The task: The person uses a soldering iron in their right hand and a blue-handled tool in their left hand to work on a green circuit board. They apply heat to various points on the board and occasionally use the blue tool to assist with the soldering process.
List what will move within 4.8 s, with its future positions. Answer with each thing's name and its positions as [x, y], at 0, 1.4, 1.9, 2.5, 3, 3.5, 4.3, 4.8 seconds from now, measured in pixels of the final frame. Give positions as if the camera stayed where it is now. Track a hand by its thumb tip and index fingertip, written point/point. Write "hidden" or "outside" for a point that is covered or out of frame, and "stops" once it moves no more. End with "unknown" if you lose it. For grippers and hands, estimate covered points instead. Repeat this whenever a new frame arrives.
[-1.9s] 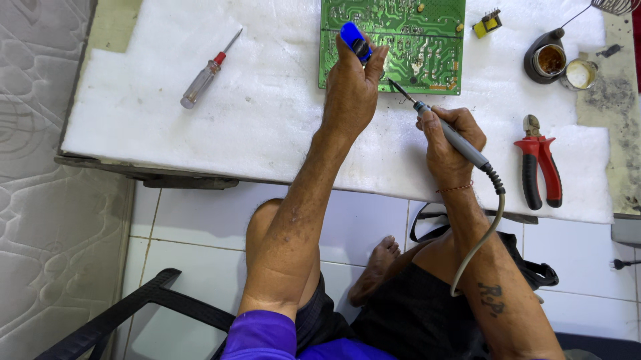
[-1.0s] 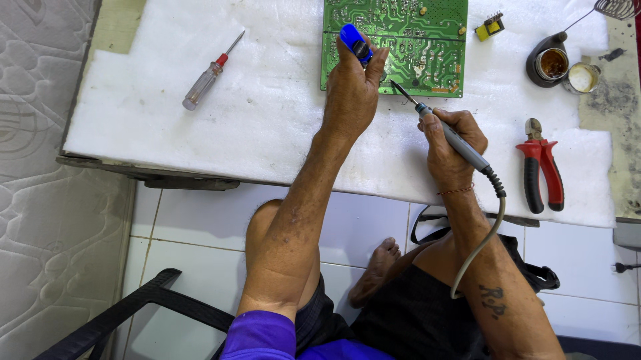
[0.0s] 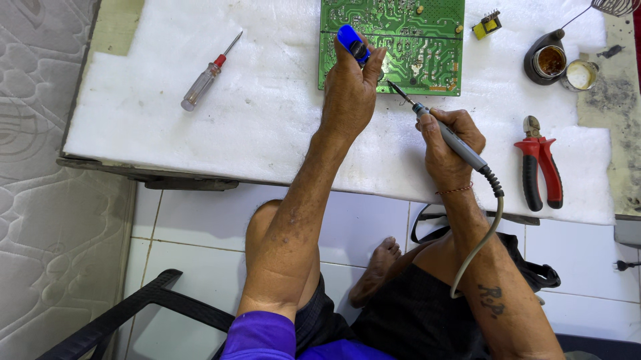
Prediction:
gray soldering iron: [446, 134] [431, 143] [447, 133] stops
left hand: [382, 51]/[366, 45] [383, 52]/[368, 47] [377, 49]/[361, 44] [375, 46]/[355, 38] [365, 40]/[349, 33] [380, 46]/[361, 36] stops
right hand: [426, 116]/[430, 116] [412, 124]/[419, 124] [426, 113]/[430, 115] stops

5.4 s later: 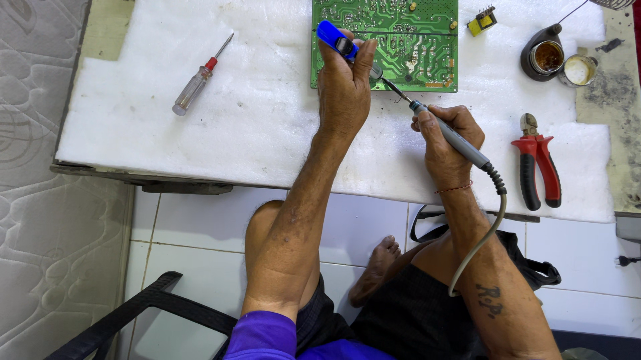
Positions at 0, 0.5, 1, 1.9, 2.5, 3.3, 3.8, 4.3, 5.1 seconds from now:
blue and silver desoldering pump: [351, 51] [360, 51] [308, 43] [339, 51] [342, 50] [319, 50] [322, 52] [291, 50] [293, 54]
left hand: [370, 45]/[351, 37] [383, 51]/[365, 41] [323, 37]/[310, 27] [357, 46]/[340, 36] [360, 45]/[342, 35] [325, 35]/[310, 28] [315, 29]/[313, 21] [268, 24]/[295, 20] [282, 28]/[304, 39]

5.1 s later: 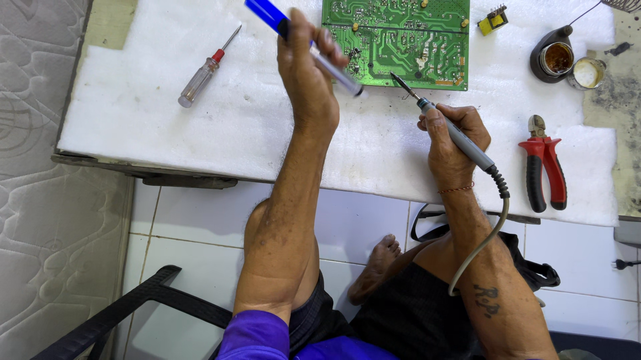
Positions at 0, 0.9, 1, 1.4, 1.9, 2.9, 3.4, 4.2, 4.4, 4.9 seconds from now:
blue and silver desoldering pump: [306, 47] [354, 42] [352, 41] [353, 41] [356, 40] [355, 39] [358, 38] [360, 38] [356, 38] [350, 37]
left hand: [297, 19]/[317, 32] [370, 34]/[362, 33] [367, 34]/[359, 31] [369, 34]/[360, 31] [371, 33]/[363, 29] [370, 30]/[362, 30] [375, 32]/[365, 28] [376, 31]/[365, 28] [373, 30]/[363, 30] [358, 21]/[356, 19]

